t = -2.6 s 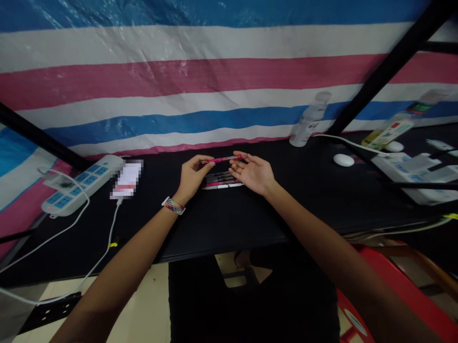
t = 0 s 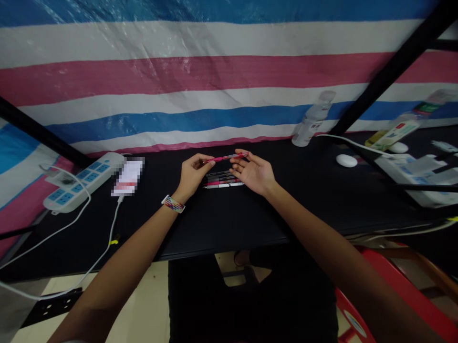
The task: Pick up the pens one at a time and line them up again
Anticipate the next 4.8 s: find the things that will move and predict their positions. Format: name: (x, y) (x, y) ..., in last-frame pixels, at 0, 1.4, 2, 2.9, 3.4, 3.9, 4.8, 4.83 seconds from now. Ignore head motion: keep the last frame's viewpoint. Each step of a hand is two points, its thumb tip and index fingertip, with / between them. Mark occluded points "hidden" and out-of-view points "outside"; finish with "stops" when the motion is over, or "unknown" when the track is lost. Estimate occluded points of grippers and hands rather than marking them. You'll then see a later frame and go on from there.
pink pen: (226, 157) (228, 157) (229, 158) (225, 158) (223, 166) (223, 170) stops
left hand: (215, 161)/(213, 159) (218, 163)/(216, 161) (218, 163)/(216, 160) (216, 162)/(212, 160) (211, 167)/(213, 165) (210, 171)/(214, 171) (210, 160)/(213, 159) (210, 160)/(213, 159)
right hand: (245, 151)/(237, 150) (248, 150)/(239, 150) (248, 147)/(237, 150) (244, 149)/(238, 151) (232, 166)/(229, 166) (233, 169)/(226, 170) (237, 163)/(229, 156) (237, 163)/(229, 156)

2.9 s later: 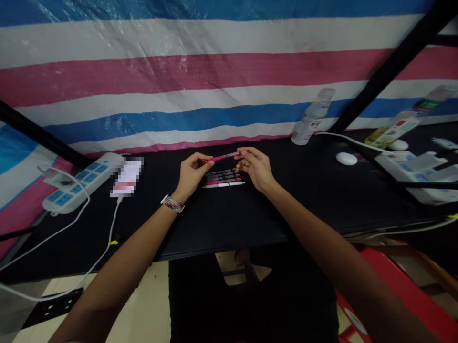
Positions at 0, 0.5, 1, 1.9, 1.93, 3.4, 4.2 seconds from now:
pink pen: (224, 157) (222, 165) stops
white pen: (224, 185) (224, 185) (224, 185) (224, 185) (224, 185) (221, 191) (227, 167)
left hand: (215, 162)/(211, 160) (210, 166)/(213, 164) (209, 170)/(213, 170) (209, 160)/(212, 158) (209, 160)/(212, 159) (213, 162)/(216, 162) (222, 166)/(223, 170)
right hand: (243, 148)/(237, 150) (231, 165)/(228, 165) (233, 168)/(225, 169) (236, 162)/(228, 155) (236, 162)/(228, 156) (220, 191)/(222, 190) (226, 167)/(230, 168)

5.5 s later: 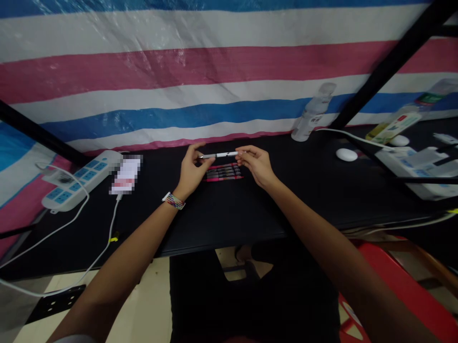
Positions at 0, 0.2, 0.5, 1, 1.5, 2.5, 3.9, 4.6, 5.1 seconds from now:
white pen: (220, 155) (224, 157) (223, 155) (233, 150) (242, 149) (224, 155) stops
left hand: (212, 155)/(209, 151) (213, 156)/(212, 158) (205, 150)/(206, 168) (203, 153)/(202, 150) (201, 152)/(202, 151) (209, 154)/(210, 154) (212, 157)/(211, 154) stops
right hand: (236, 151)/(236, 150) (238, 151)/(238, 149) (239, 150)/(239, 149) (247, 147)/(246, 146) (256, 148)/(254, 145) (238, 155)/(238, 153) (244, 150)/(238, 149) (246, 149)/(242, 146) (248, 148)/(241, 144)

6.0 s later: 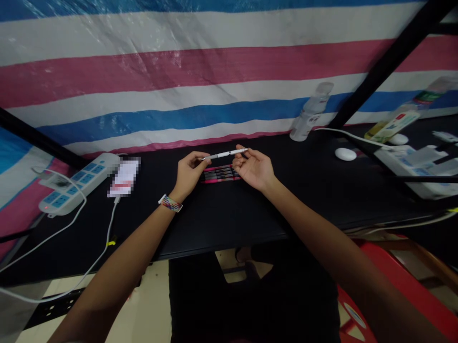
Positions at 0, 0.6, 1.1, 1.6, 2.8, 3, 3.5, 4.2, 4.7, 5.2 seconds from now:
white pen: (224, 154) (221, 153) (221, 154) (218, 155) (217, 164) (218, 164) (221, 168) stops
pink pen: (221, 180) (221, 180) (221, 180) (221, 180) (221, 180) (221, 180) (221, 180) (221, 180) (221, 180) (224, 191)
left hand: (211, 159)/(209, 157) (209, 158)/(208, 156) (210, 159)/(209, 157) (209, 159)/(208, 157) (204, 167)/(208, 167) (205, 165)/(208, 166) (202, 155)/(202, 150) (202, 159)/(208, 161) (204, 164)/(208, 164) (208, 161)/(212, 161)
right hand: (245, 148)/(240, 147) (245, 148)/(238, 144) (242, 149)/(238, 147) (243, 151)/(238, 147) (233, 165)/(222, 161) (233, 166)/(223, 160) (234, 159)/(227, 148) (234, 166)/(225, 156) (230, 175)/(222, 174) (232, 194)/(228, 190)

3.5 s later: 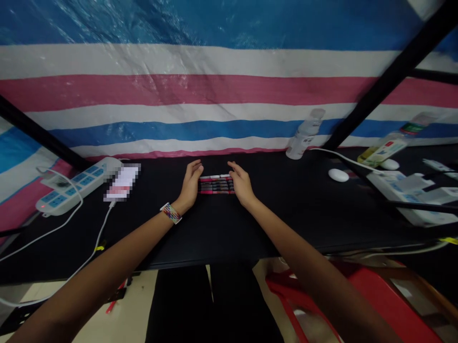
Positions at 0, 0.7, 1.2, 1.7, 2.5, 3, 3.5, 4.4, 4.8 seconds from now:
pink pen: (216, 192) (216, 192) (216, 192) (217, 203) (220, 162) stops
left hand: (201, 166)/(201, 161) (200, 170)/(206, 172) (202, 174)/(206, 175) (206, 172)/(209, 172) (214, 162)/(215, 161) (209, 164)/(209, 162) (208, 161)/(206, 170) (208, 162)/(205, 162) (208, 161)/(205, 164)
right hand: (231, 172)/(226, 160) (231, 178)/(223, 168) (225, 187)/(218, 186) (226, 206)/(222, 202) (228, 156)/(227, 159) (226, 163)/(227, 160) stops

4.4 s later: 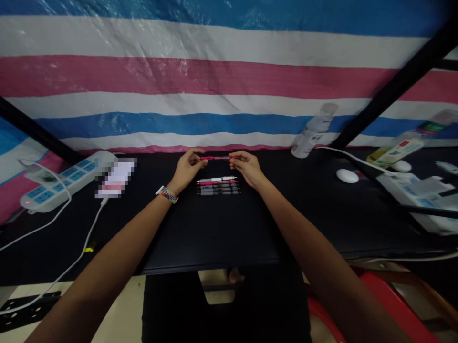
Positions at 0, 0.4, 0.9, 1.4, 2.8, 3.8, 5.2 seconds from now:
right hand: (228, 160)/(230, 155) (228, 159)/(230, 155) (235, 155)/(235, 152) (242, 153)/(242, 151) (229, 156)/(229, 155) stops

